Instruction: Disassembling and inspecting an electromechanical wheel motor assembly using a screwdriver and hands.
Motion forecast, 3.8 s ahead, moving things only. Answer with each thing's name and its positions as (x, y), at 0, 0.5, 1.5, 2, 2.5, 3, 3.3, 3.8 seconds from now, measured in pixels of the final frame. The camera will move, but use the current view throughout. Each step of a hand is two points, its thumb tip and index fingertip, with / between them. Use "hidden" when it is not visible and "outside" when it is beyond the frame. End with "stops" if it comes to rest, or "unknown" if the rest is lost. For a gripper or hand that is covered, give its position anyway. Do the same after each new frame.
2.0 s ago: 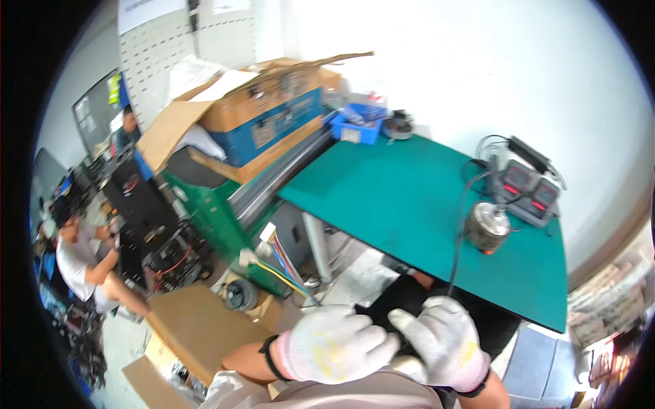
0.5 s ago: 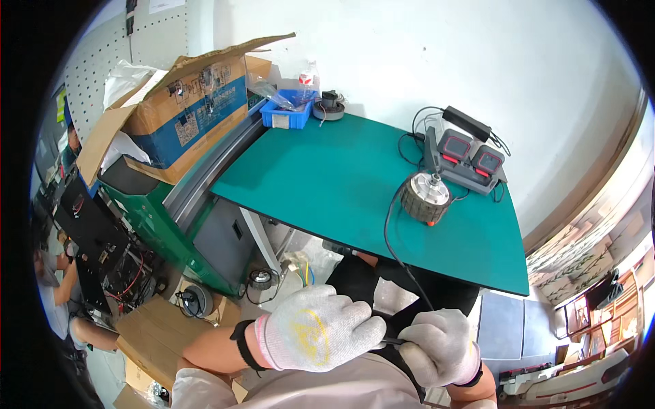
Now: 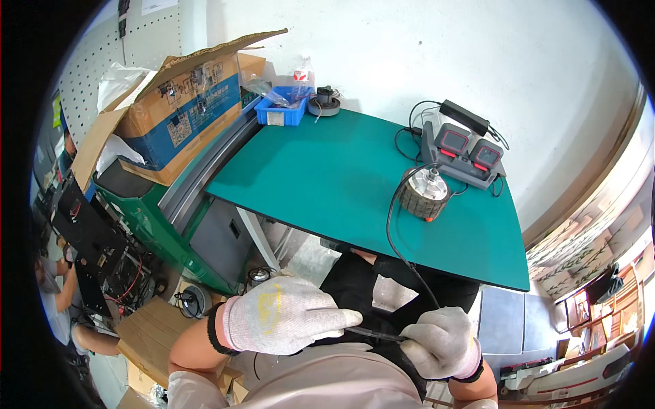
black motor cable with colored wires and connectors: (430, 293) (428, 300) (431, 300) (425, 304) (417, 307) (411, 302) (420, 298) (393, 293)
left hand: (339, 336)/(352, 320) (344, 358)/(349, 346) (310, 357)/(313, 340) (324, 352)/(325, 332) (327, 366)/(337, 347) (339, 369)/(345, 346) (303, 344)/(305, 286) (323, 322)/(319, 297)
right hand: (401, 345)/(406, 337) (382, 360)/(382, 347) (407, 362)/(416, 350) (390, 363)/(395, 350) (379, 373)/(384, 356) (381, 361)/(375, 349) (399, 359)/(405, 342) (392, 345)/(388, 326)

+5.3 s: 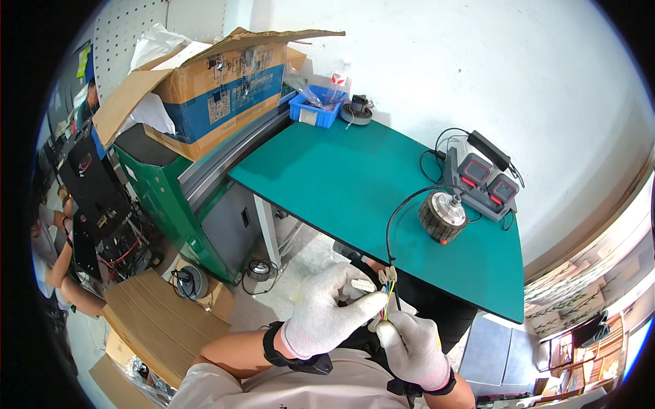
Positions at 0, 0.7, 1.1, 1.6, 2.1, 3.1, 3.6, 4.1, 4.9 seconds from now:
left hand: (373, 296)/(370, 289) (359, 276)/(360, 291) (359, 271)/(360, 286) (353, 285)/(362, 281) (351, 293)/(365, 286) (360, 290)/(370, 291) (336, 271)/(353, 273) (343, 295)/(355, 285) (352, 276)/(351, 271)
right hand: (377, 331)/(378, 325) (371, 328)/(375, 319) (374, 330)/(379, 322) (371, 329)/(375, 321) (386, 321)/(385, 314) (373, 330)/(375, 322) (370, 342)/(370, 329) (384, 329)/(377, 318) (373, 330)/(372, 320)

